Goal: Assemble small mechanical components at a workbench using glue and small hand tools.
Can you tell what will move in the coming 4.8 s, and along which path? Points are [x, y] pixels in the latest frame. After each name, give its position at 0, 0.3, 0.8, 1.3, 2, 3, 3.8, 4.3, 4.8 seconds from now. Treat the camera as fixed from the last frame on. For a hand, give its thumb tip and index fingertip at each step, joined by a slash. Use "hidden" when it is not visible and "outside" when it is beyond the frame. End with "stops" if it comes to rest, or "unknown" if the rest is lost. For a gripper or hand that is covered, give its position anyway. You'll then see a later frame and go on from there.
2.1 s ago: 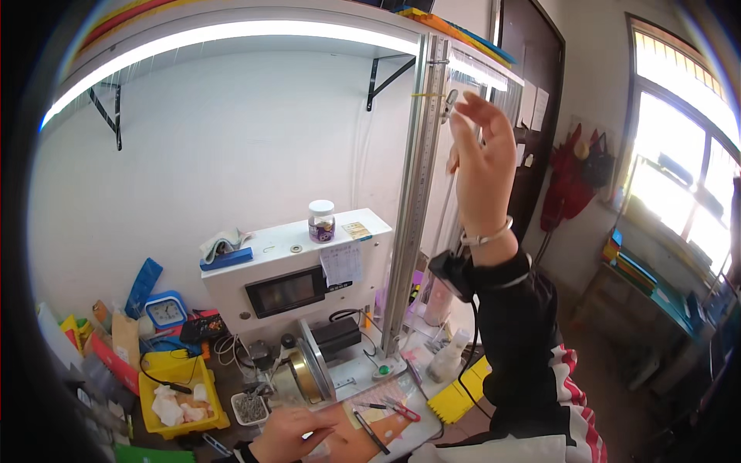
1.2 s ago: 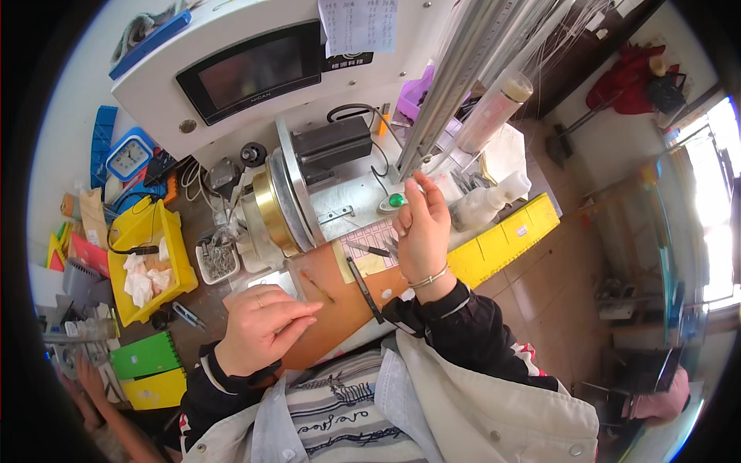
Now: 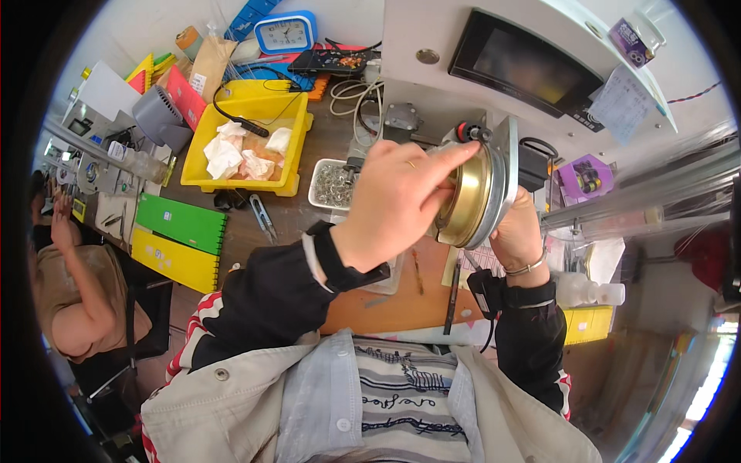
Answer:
left hand: [433, 190]/[474, 148] [396, 178]/[412, 145] [445, 192]/[475, 136] [351, 184]/[379, 173] [316, 173]/[344, 160] [320, 189]/[336, 173] [392, 170]/[405, 163] [370, 169]/[380, 165] [370, 157]/[385, 144]
right hand: [469, 198]/[467, 193] [470, 192]/[465, 187] [466, 193]/[465, 190] [502, 205]/[495, 199] [508, 203]/[501, 211] [383, 184]/[391, 164] [407, 170]/[401, 170] [408, 195]/[394, 200] [404, 188]/[400, 199]

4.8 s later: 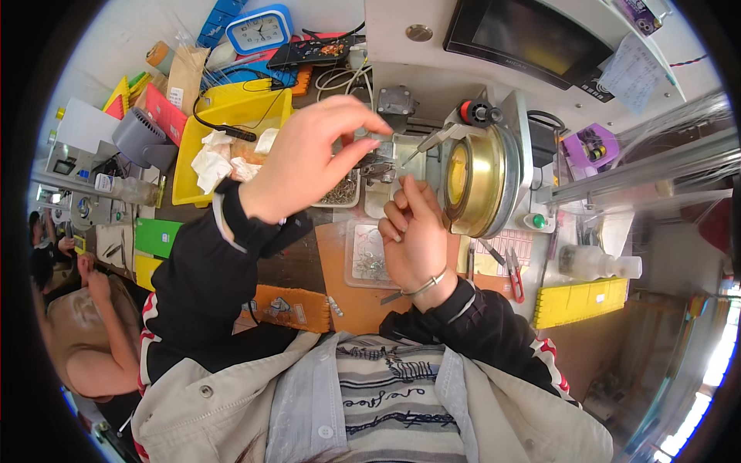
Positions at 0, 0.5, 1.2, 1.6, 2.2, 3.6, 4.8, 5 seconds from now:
thin glue brush with white tip: [429, 260] [429, 260] [429, 260] [425, 248] [422, 253] [458, 229] [420, 259] [420, 259]
left hand: [370, 149]/[384, 132] [385, 162]/[392, 152] [386, 216]/[406, 200] [382, 210]/[390, 206] [389, 204]/[395, 205] [384, 209]/[394, 210] [384, 197]/[390, 201] [390, 203]/[393, 207]
right hand: [410, 176]/[406, 188] [420, 179]/[404, 187] [415, 251]/[419, 260] [449, 263]/[426, 244] [446, 273]/[430, 256] [481, 277]/[478, 261] [448, 305]/[485, 261] [444, 311]/[478, 264]

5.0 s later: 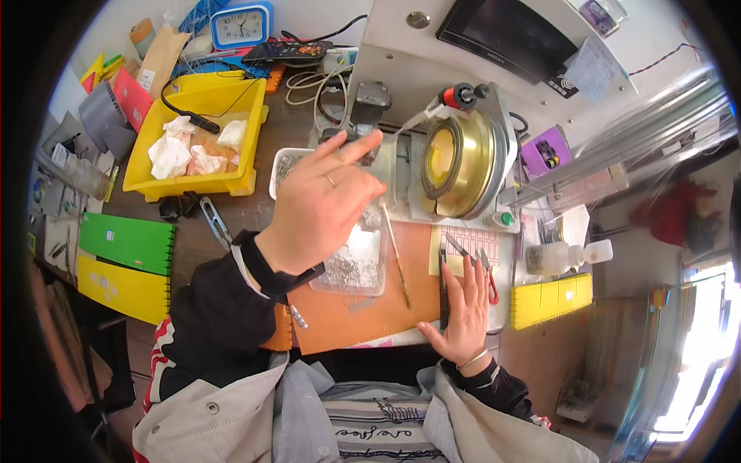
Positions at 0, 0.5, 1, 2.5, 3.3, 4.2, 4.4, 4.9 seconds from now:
left hand: [364, 190]/[369, 191] [362, 190]/[372, 190] [361, 201]/[372, 198] [368, 201]/[374, 197] stops
right hand: [415, 321]/[447, 267] [409, 322]/[441, 271] [410, 325]/[439, 278] [414, 323]/[436, 289] stops

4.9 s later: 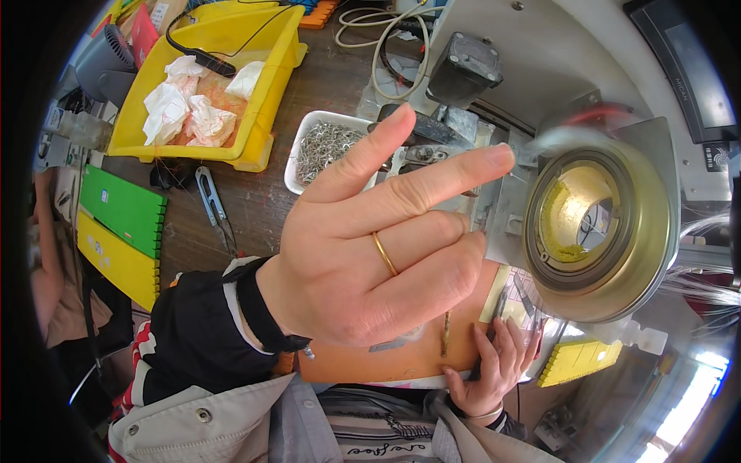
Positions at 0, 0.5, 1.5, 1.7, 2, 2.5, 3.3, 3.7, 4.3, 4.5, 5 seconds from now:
black tweezers: [499, 310] [499, 310] [529, 371] [523, 359] [550, 372] hidden [589, 410] hidden hidden [654, 329] [619, 289]
left hand: [436, 249]/[455, 247] [426, 217]/[460, 225] [439, 206]/[464, 222] [436, 207]/[463, 221] [424, 209]/[441, 211] [423, 230]/[445, 238] [432, 227]/[461, 242] [447, 230]/[463, 238] [429, 228]/[451, 238] [441, 260]/[471, 263] [434, 284]/[476, 270]
right hand: [440, 365]/[476, 328] [446, 357]/[483, 326] [533, 353]/[517, 329] [516, 358]/[520, 325] [563, 354]/[549, 355] [655, 438]/[669, 410] [566, 397]/[584, 384] unknown

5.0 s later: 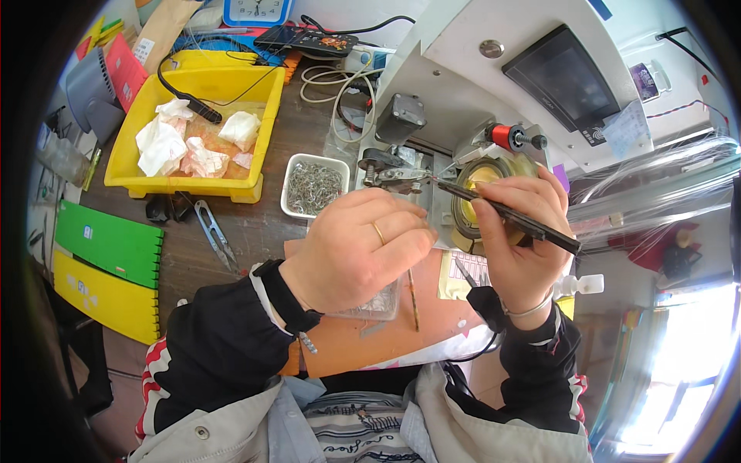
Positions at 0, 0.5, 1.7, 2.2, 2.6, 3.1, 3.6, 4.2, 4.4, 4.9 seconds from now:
black tweezers: [509, 215] [522, 207] [444, 301] stops
red-handled thread snips: [496, 307] [496, 307] [496, 307] [496, 307] [501, 300] [551, 309] [464, 248] [442, 217] [441, 215] [433, 210]
left hand: [403, 256]/[428, 237] [404, 258]/[426, 242] [143, 131]/[151, 114] [190, 97]/[190, 98] [424, 136]/[416, 134] [394, 172]/[411, 147] [386, 164]/[382, 151] [419, 158]/[411, 157] [422, 160]/[412, 160] [425, 165]/[418, 163]
right hand: [475, 202]/[480, 189] [485, 197]/[495, 186] [495, 316]/[489, 300] [506, 305]/[512, 294] [485, 296]/[485, 290] [543, 307]/[526, 302] [458, 225]/[417, 268] [447, 199]/[420, 232] [448, 198]/[421, 233] [443, 195]/[427, 232]

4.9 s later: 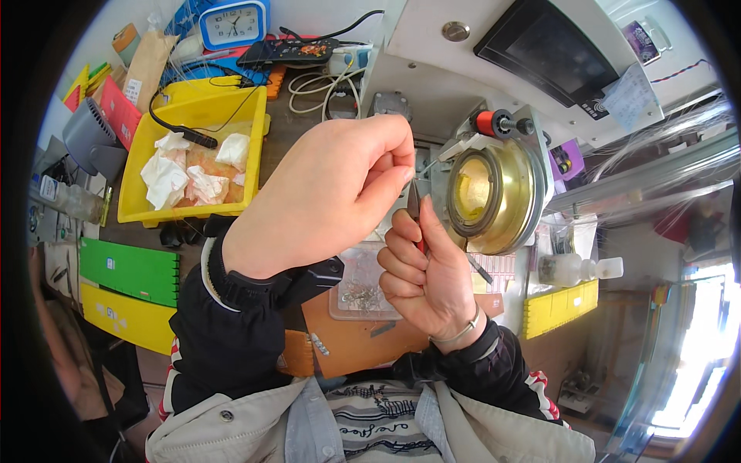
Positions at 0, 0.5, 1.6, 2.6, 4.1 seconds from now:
red-handled thread snips: [416, 215] [484, 318] [502, 275] stops
left hand: [401, 171]/[394, 170] [385, 144]/[380, 145] [148, 151]/[142, 124] [352, 178]/[365, 194] [412, 230]/[425, 231]
right hand: [434, 195]/[417, 236] [492, 304]/[448, 323] [620, 397]/[611, 369] [405, 169]/[400, 172] [456, 267]/[435, 266]

